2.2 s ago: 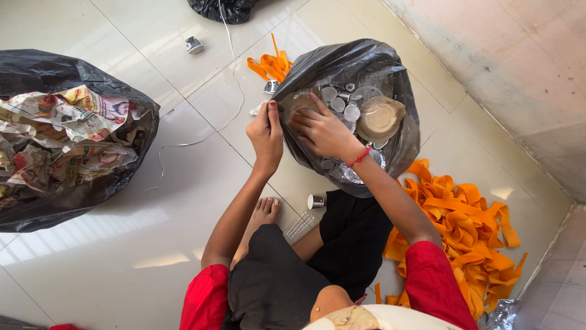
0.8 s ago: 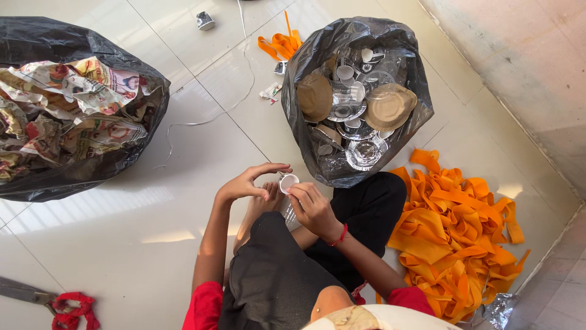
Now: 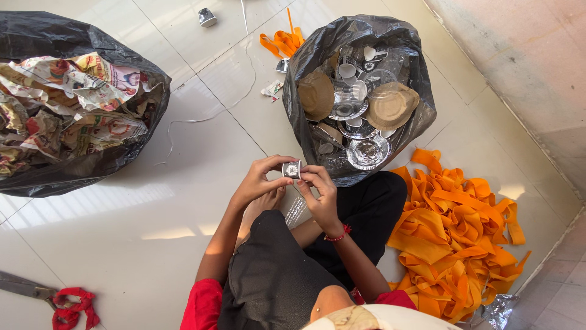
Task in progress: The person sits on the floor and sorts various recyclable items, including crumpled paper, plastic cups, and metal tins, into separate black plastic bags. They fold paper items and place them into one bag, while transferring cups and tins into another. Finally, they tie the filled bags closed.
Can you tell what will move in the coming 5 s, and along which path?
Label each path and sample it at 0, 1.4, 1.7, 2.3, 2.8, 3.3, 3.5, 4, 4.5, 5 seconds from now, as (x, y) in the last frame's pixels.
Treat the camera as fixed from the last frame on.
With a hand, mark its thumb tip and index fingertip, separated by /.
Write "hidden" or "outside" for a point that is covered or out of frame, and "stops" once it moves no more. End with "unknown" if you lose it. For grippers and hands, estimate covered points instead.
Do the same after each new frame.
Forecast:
small black and white paper cup: (291, 170) (312, 122) stops
clear plastic cup: (296, 210) (285, 181) (292, 178) (298, 179) (300, 181) (347, 158) (376, 118) (327, 100) stops
left hand: (292, 186)/(295, 159) (291, 200)/(282, 157) (293, 198)/(289, 167) (298, 197)/(295, 168) (299, 198)/(296, 170) (300, 191)/(296, 162) (294, 180)/(294, 164) (245, 152)/(243, 142) (173, 76)/(171, 80) (245, 125)/(227, 102)
right hand: (299, 180)/(298, 176) (302, 187)/(300, 166) (308, 188)/(314, 162) (317, 188)/(324, 159) (318, 193)/(327, 157) (355, 177)/(377, 160) (367, 137)/(397, 121) (298, 141)/(318, 111) (251, 153)/(243, 129) (270, 151)/(270, 130)

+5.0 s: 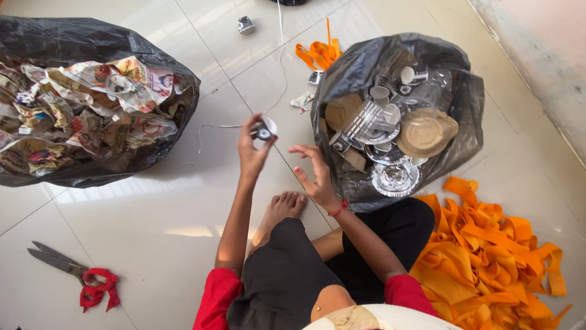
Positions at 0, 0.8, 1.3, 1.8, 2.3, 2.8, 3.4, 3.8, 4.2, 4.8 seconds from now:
small black and white paper cup: (264, 129) (298, 155) (300, 161) (299, 164) (298, 163) (300, 166) (297, 162) (297, 162) (301, 163) (307, 166)
left hand: (274, 137)/(259, 114) (295, 166)/(295, 143) (297, 173)/(301, 156) (295, 175)/(301, 157) (296, 175)/(300, 155) (296, 177)/(304, 159) (295, 174)/(300, 154) (295, 173)/(299, 153) (299, 173)/(302, 154) (306, 174)/(306, 159)
right hand: (296, 168)/(298, 147) (297, 163)/(312, 144) (307, 159)/(319, 145) (310, 157)/(326, 150) (304, 162)/(319, 146) (312, 161)/(327, 156) (310, 164)/(318, 150) (311, 165)/(317, 150) (313, 166)/(323, 146) (314, 170)/(326, 157)

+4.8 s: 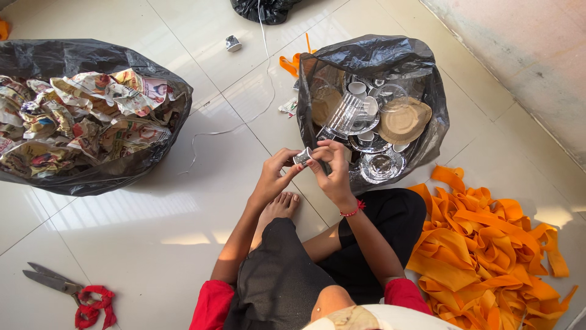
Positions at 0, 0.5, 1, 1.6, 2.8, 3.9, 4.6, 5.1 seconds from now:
small black and white paper cup: (303, 158) (381, 124) hidden hidden hidden hidden hidden hidden
small dented black and white paper cup: (233, 43) (233, 43) (233, 43) (233, 43) (260, 74) (271, 159) (271, 160) (275, 164)
left hand: (303, 165)/(302, 153) (288, 158)/(289, 150) (281, 144)/(281, 140) (257, 54)/(241, 27) (257, 85)/(253, 86) (269, 160)/(271, 143) (274, 157)/(275, 143) (271, 161)/(271, 153)
right hand: (310, 161)/(321, 147) (399, 118)/(409, 111) (347, 144)/(336, 149) (278, 108)/(258, 118) (291, 131)/(280, 134) (281, 164)/(276, 149) (281, 169)/(275, 153) (281, 170)/(281, 146)

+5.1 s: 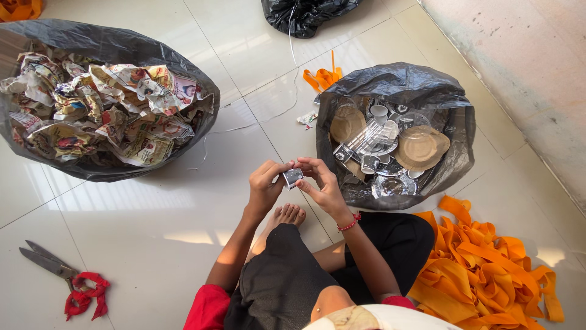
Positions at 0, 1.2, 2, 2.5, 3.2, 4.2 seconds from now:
small dented black and white paper cup: (293, 177) (295, 180) (299, 176) (301, 179) (306, 177) (390, 143)
left hand: (287, 172)/(289, 165) (290, 178)/(294, 167) (293, 174)/(293, 178) (289, 177)/(291, 183) (298, 178)/(298, 178) (301, 172)/(304, 167)
right hand: (297, 183)/(299, 160) (300, 186)/(306, 164) (305, 184)/(313, 162) (307, 183)/(308, 165) (311, 183)/(317, 167) (388, 149)/(405, 141)

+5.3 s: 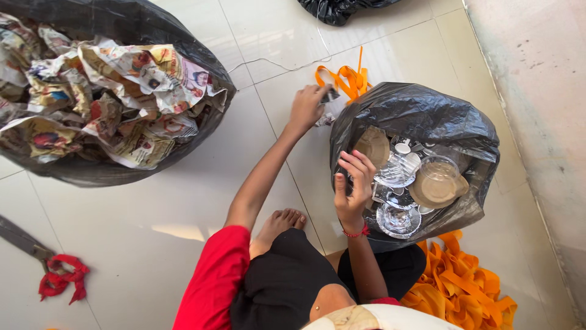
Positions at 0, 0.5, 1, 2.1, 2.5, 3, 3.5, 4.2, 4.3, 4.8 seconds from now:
small crushed black and white paper cup: (329, 94) (313, 187) (318, 205) (311, 215) (305, 219) (305, 216) (313, 215) (321, 221) (320, 222) (312, 217)
left hand: (323, 105)/(331, 86) (307, 187)/(316, 171) (310, 203)/(313, 189) (303, 207)/(307, 201) (302, 211)/(319, 200) (301, 213)/(321, 197) (313, 210)/(326, 201) (309, 220)/(316, 216) (310, 218)/(316, 215) (310, 214)/(310, 212)
right hand: (340, 171)/(341, 163) (320, 196)/(320, 170) (317, 210)/(332, 185) (322, 236)/(323, 205) (313, 252)/(316, 214) (314, 248)/(315, 215) (314, 230)/(321, 214) (329, 227)/(326, 214) (328, 226)/(324, 213) (320, 228)/(322, 220)

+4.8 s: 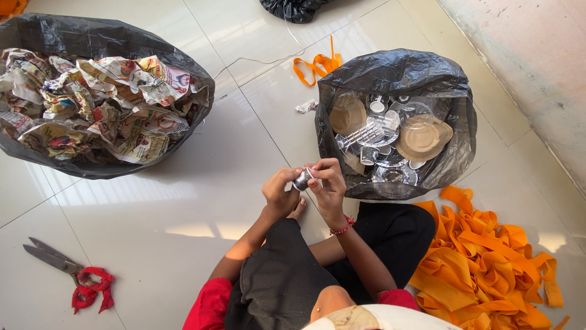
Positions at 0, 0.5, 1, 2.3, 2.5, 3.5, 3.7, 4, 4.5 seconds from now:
small crushed black and white paper cup: (303, 179) (302, 174) (314, 169) (399, 132) (398, 136) (394, 156) stops
small crumpled paper scrap: (306, 106) (306, 106) (306, 106) (307, 108) (292, 110) (300, 178) (300, 179) (293, 179) (294, 168)
left hand: (301, 175)/(298, 171) (298, 172)/(294, 163) (314, 183)/(310, 157) (303, 115)/(303, 99) (290, 116)/(290, 112) (248, 154)/(244, 154) (208, 153)/(211, 152) (198, 156)/(203, 155) (268, 167)/(269, 167)
right hand: (309, 181)/(310, 175) (313, 175)/(313, 173) (328, 159)/(324, 167) (398, 147)/(409, 137) (362, 151)/(369, 140) (301, 175)/(306, 161) (300, 176)/(307, 158) (294, 178)/(299, 160) (299, 170)/(303, 156)

